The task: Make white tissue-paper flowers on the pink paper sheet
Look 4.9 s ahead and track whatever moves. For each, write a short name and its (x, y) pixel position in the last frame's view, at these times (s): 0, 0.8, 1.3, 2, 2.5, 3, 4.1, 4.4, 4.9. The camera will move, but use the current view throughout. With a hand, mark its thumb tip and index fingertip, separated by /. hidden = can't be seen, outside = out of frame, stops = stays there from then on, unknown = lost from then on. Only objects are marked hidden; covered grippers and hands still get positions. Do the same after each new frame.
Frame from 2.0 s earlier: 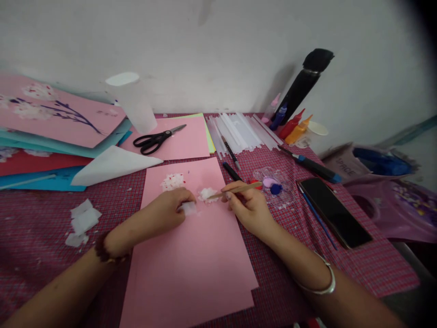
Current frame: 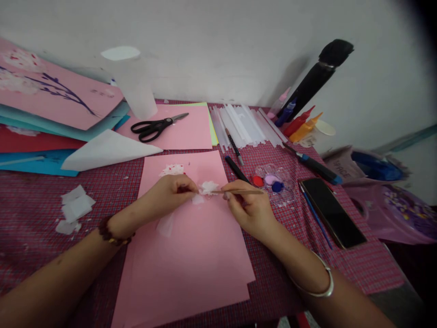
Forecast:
wooden craft stick: (237, 192) (238, 194) (212, 196) (243, 187) (238, 185) (239, 183) (239, 189) (236, 193) (213, 201)
white tissue square: (199, 198) (207, 196) (207, 189) hidden hidden hidden hidden hidden hidden
white tissue square: (165, 226) (165, 226) (165, 226) (166, 220) (191, 188) (192, 192) (210, 195) (209, 196) (204, 192)
left hand: (197, 194)/(199, 197) (201, 192)/(203, 195) (196, 184)/(204, 186) (164, 235)/(162, 236) (185, 192)/(181, 192) (191, 191)/(192, 192) (206, 196)/(203, 199) (203, 191)/(203, 193) (197, 187)/(200, 189)
right hand: (228, 194)/(219, 192) (228, 197)/(221, 196) (218, 205)/(211, 206) (231, 192)/(226, 193) (229, 188)/(226, 190) (230, 184)/(230, 186) (230, 192)/(225, 193) (225, 197)/(217, 197) (222, 209)/(216, 212)

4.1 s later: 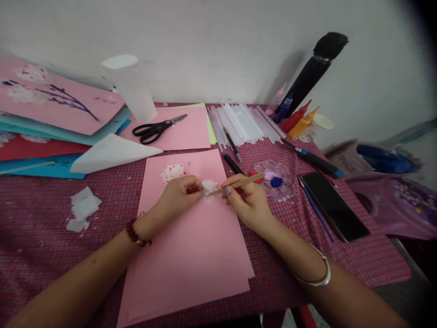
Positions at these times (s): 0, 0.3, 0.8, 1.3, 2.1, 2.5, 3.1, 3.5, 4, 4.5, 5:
wooden craft stick: (236, 185) (233, 189) (211, 197) (243, 177) (237, 176) (236, 177) (238, 172) (234, 175) (230, 176) (234, 173) (234, 174)
white tissue square: hidden hidden hidden hidden (64, 189) (178, 175) (195, 188) (195, 188) (192, 188) (197, 200) (196, 197)
left hand: (204, 193)/(202, 196) (202, 189)/(202, 190) (196, 185)/(199, 186) outside/(29, 163) (63, 192)/(74, 191) (178, 182)/(180, 181) (195, 188)/(190, 192) (194, 187)/(190, 190) (191, 188)/(188, 189) (193, 201)/(193, 203) (191, 195)/(189, 199)
right hand: (227, 188)/(222, 189) (223, 193)/(215, 193) (220, 204)/(214, 207) (230, 180)/(230, 179) (229, 179)/(230, 181) (228, 177)/(229, 179) (231, 173)/(229, 174) (226, 176)/(227, 177) (223, 176)/(222, 177) (229, 172)/(227, 174) (228, 172)/(226, 174)

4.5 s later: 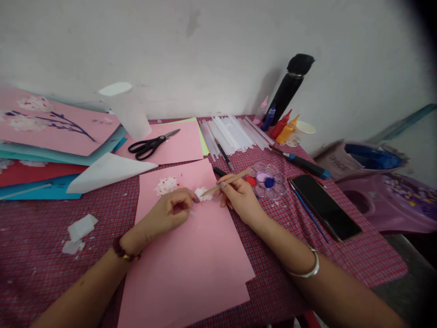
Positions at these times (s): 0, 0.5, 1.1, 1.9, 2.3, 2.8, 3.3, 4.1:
wooden craft stick: (226, 182) (226, 183) (227, 180) (231, 186) (237, 183) (226, 190) (226, 188) (231, 192)
white tissue square: (192, 211) (191, 209) (208, 202) (203, 196) (203, 195) hidden hidden hidden
white tissue square: hidden hidden hidden hidden hidden hidden (88, 225) (172, 213)
left hand: (188, 212)/(188, 215) (185, 207)/(184, 211) (200, 199)/(200, 204) (196, 190)/(201, 191) (197, 192)/(202, 196) (56, 197)/(54, 203) (97, 223)/(92, 227) (174, 207)/(173, 206)
right hand: (221, 182)/(220, 184) (220, 182)/(219, 183) (221, 180)/(220, 181) (222, 189)/(217, 190) (228, 183)/(226, 185) (219, 192)/(217, 191) (218, 191)/(216, 191) (219, 191)/(221, 195)

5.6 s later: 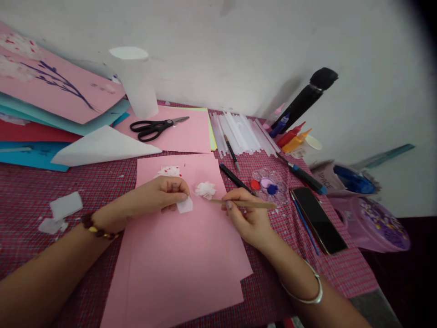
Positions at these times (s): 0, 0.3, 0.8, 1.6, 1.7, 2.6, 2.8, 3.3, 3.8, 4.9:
wooden craft stick: (242, 204) (238, 201) (242, 190) (241, 195) (239, 196) (236, 195) (240, 195) (237, 193) (237, 190) (237, 187)
white tissue square: (185, 205) (187, 204) (202, 209) (210, 195) (209, 195) hidden hidden hidden hidden hidden
white tissue square: (51, 226) (51, 226) (51, 226) (51, 226) (51, 226) (51, 226) (51, 226) (54, 229) (130, 211) (203, 196)
left hand: (189, 198)/(187, 202) (190, 198)/(190, 199) (198, 205)/(194, 209) (207, 196)/(204, 203) (207, 196)/(203, 200) (163, 157)/(161, 169) (8, 153)/(16, 172) (34, 241)/(58, 231) (127, 215)/(116, 225) (198, 200)/(203, 194)
right hand: (229, 202)/(222, 202) (226, 201)/(219, 200) (230, 191)/(226, 192) (229, 195)/(226, 198) (226, 196)/(222, 199) (226, 195)/(226, 197) (223, 195)/(222, 196) (223, 192)/(222, 196) (227, 187)/(226, 189) (227, 186)/(226, 187)

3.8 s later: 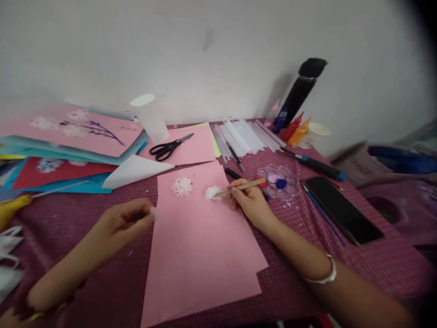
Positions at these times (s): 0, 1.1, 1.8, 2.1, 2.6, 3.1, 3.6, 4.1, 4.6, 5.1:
white tissue square: (154, 213) (211, 198) (214, 194) (212, 193) hidden hidden hidden hidden hidden hidden
left hand: (152, 216)/(147, 225) (207, 201)/(212, 196) (208, 199)/(212, 192) (204, 200)/(210, 192) (199, 192)/(203, 184) (110, 228)/(114, 224) (106, 220)/(105, 226) (118, 216)/(109, 229) (114, 212)/(109, 228) (115, 217)/(116, 216)
right hand: (230, 187)/(231, 189) (231, 186)/(230, 187) (230, 194)/(227, 196) (229, 196)/(223, 197) (236, 186)/(235, 188) (230, 189)/(231, 193) (229, 190)/(231, 196) stops

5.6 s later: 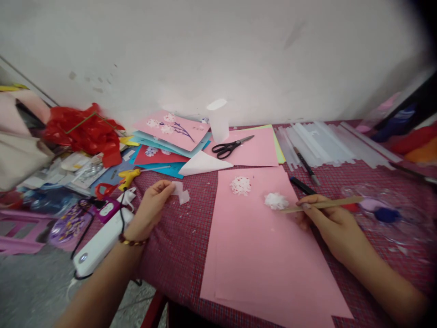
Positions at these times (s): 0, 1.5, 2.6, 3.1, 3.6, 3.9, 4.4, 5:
wooden craft stick: (322, 204) (318, 207) (328, 216) (312, 206) (321, 206) (316, 203) (319, 198) (309, 200)
white tissue square: (178, 188) (271, 209) (270, 198) hidden hidden hidden hidden hidden
white tissue square: (184, 198) (184, 198) (184, 198) (180, 197) (180, 189) (224, 185) (255, 195) (257, 196)
left hand: (173, 186)/(173, 191) (263, 202)/(264, 206) (265, 189)/(263, 197) (181, 199)/(186, 195) (175, 192)/(176, 197) (228, 192)/(222, 189) (256, 201)/(254, 202) (255, 197)/(250, 204)
right hand: (296, 202)/(296, 206) (304, 202)/(301, 205) (305, 210)/(297, 210) (295, 204)/(294, 209) (297, 203)/(298, 208) (300, 201)/(301, 204) (303, 194)/(302, 198) (295, 198)/(295, 200)

